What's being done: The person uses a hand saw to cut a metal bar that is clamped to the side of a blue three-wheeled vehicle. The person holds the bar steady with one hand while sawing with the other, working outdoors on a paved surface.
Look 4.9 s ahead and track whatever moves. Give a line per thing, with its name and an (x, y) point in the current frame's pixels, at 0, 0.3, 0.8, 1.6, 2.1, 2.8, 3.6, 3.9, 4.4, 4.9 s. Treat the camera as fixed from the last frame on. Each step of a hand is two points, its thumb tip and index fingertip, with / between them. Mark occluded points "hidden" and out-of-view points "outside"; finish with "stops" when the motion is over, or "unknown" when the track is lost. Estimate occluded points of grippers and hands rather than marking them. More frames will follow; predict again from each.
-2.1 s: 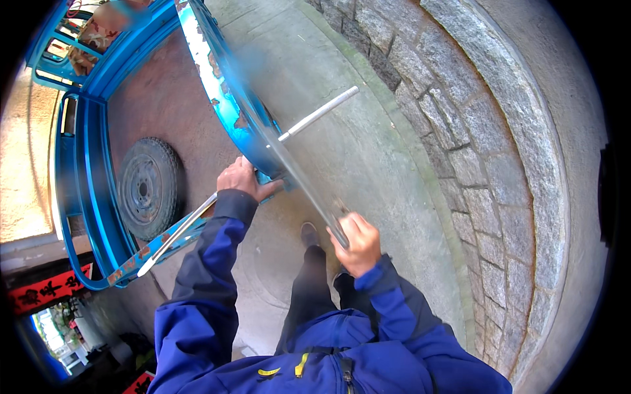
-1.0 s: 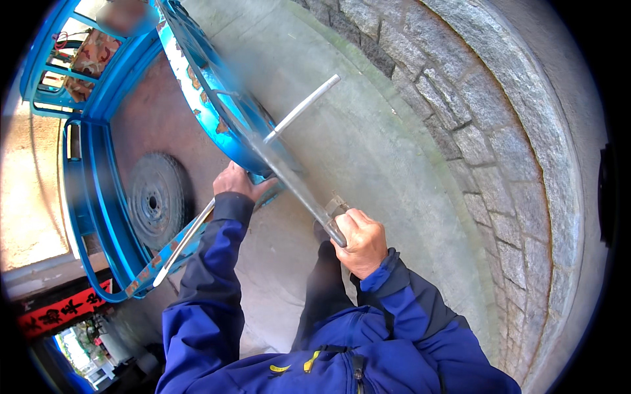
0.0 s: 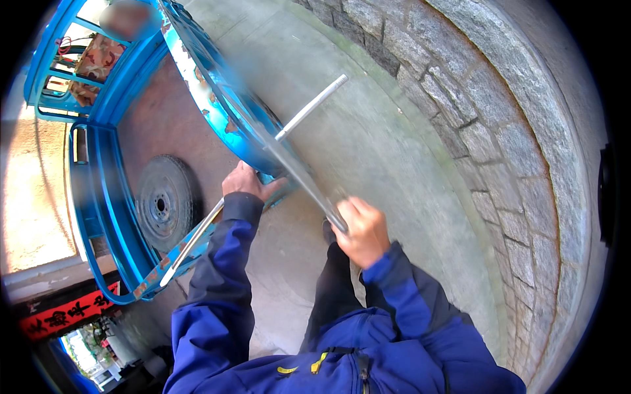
metal hacksaw: (286, 162) (296, 171) (294, 165) (297, 173) (269, 136) (264, 131) (271, 144) (270, 140) (281, 155) (292, 170)
right hand: (336, 218)/(340, 212) (342, 233)/(347, 226) (336, 220)/(344, 216) (340, 224)/(345, 221) (315, 202)/(321, 190) (309, 191)/(312, 178) (323, 202)/(322, 192) (322, 198)/(320, 186) (334, 219)/(335, 204) (348, 227)/(348, 214)

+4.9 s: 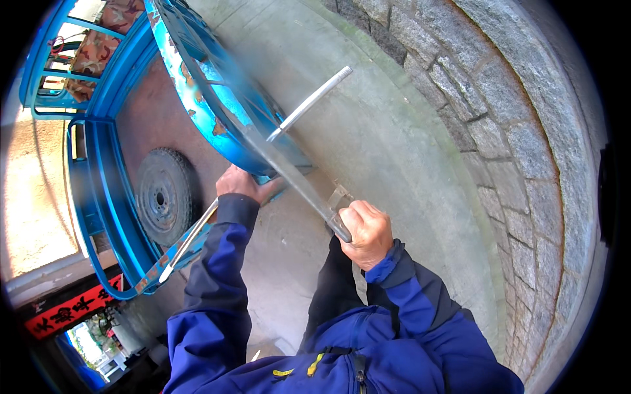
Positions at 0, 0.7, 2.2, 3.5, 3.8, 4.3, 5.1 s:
metal hacksaw: (287, 170) (270, 146) (278, 158) (299, 193) (315, 197) (292, 171) (300, 178)
right hand: (346, 230)/(347, 218) (324, 212)/(325, 197) (332, 214)/(333, 205) (352, 272)/(365, 269) (377, 279)/(389, 276) (346, 243)/(356, 241) (356, 252)/(365, 247)

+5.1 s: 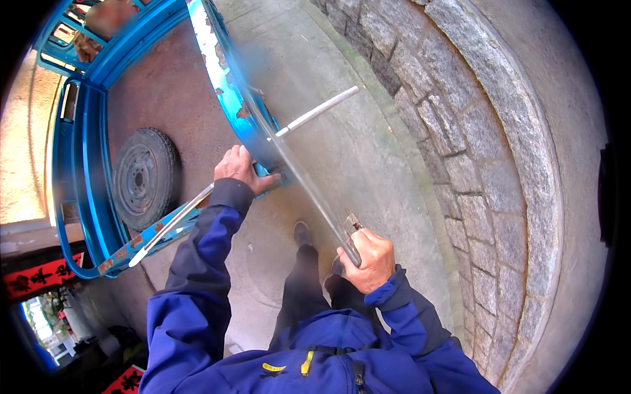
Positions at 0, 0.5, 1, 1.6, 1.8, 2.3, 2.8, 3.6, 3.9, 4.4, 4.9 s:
metal hacksaw: (301, 177) (301, 176) (298, 176) (308, 191) (308, 192) (313, 192) (295, 168) (296, 183) (289, 166) stops
right hand: (342, 253)/(353, 248) (344, 251)/(355, 246) (339, 248)/(350, 247) (352, 271)/(363, 266) (355, 272)/(367, 270) (358, 274)/(373, 272) (335, 237)/(347, 236) (337, 253)/(347, 247) (326, 244)/(336, 234) (326, 234)/(337, 229) (325, 240)/(336, 232)

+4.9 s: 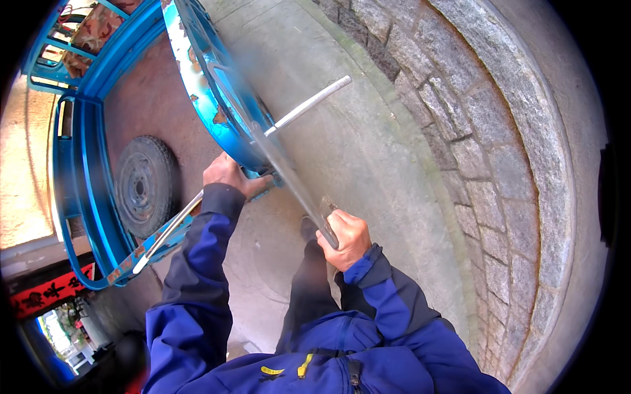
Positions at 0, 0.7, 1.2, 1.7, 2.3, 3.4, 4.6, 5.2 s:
metal hacksaw: (281, 164) (287, 189) (287, 184) (288, 183) (281, 167) (271, 157) (283, 183) (283, 184)
right hand: (321, 241)/(332, 233) (330, 261)/(337, 250) (330, 255)/(339, 248) (329, 252)/(339, 248) (321, 236)/(331, 233) (310, 228)/(322, 224) (329, 253)/(342, 252) (324, 257)/(333, 246)

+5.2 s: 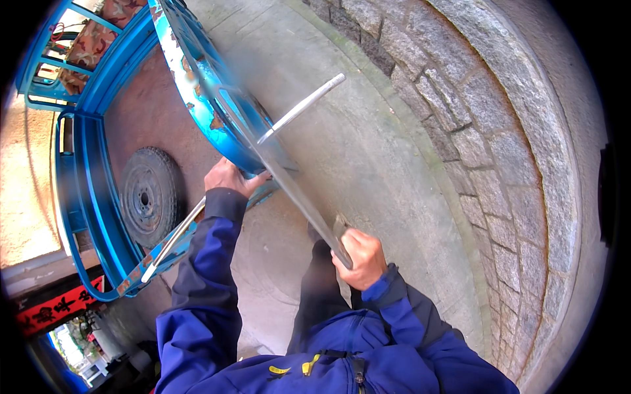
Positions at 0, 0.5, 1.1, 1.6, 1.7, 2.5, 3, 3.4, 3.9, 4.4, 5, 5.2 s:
metal hacksaw: (287, 184) (289, 189) (289, 178) (285, 172) (277, 154) (287, 185) (289, 178) (271, 163) (274, 159) (274, 158) (279, 171) (286, 178)
left hand: (268, 173)/(250, 154) (268, 170)/(249, 154) (269, 171)/(250, 154) (268, 173)/(250, 155) (268, 172)/(250, 154) (267, 173)/(248, 155) (268, 174)/(250, 155) (268, 173)/(250, 155) (259, 173)/(248, 156) (241, 164)/(241, 155) (246, 161)/(242, 158) (248, 161)/(244, 157)
right hand: (332, 255)/(340, 243) (337, 256)/(348, 252) (332, 246)/(344, 242) (329, 237)/(339, 234) (319, 224)/(327, 215) (332, 256)/(340, 245) (329, 246)/(339, 236) (310, 231)/(321, 220) (314, 224)/(324, 218) (316, 222)/(326, 216) (323, 243)/(334, 232) (332, 248)/(344, 242)

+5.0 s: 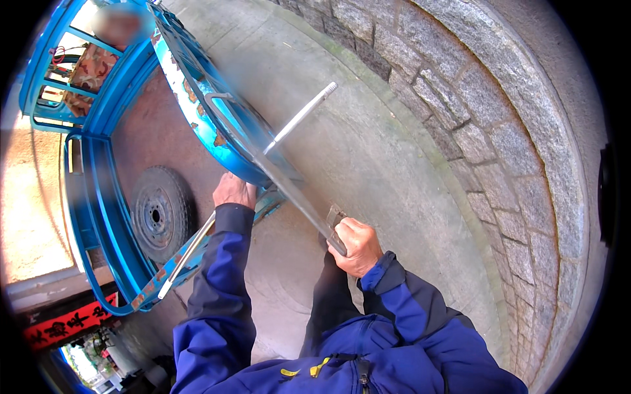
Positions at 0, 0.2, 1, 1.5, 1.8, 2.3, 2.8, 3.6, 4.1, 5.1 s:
metal hacksaw: (282, 182) (289, 189) (291, 192) (289, 192) (282, 177) (281, 172) (286, 176) (295, 184) (289, 177) (288, 179)
left hand: (251, 175)/(248, 172) (253, 175)/(249, 171) (253, 175)/(249, 170) (251, 175)/(248, 171) (253, 174)/(251, 170) (253, 174)/(251, 170) (253, 176)/(250, 170) (254, 176)/(249, 169) (259, 178)/(253, 172) (272, 194)/(257, 170)
right hand: (329, 249)/(339, 238) (338, 253)/(349, 246) (344, 258)/(355, 252) (344, 254)/(356, 253) (332, 244)/(340, 233) (330, 243)/(337, 229) (334, 243)/(342, 231) (347, 245)/(359, 241) (339, 242)/(354, 239) (341, 244)/(350, 239)

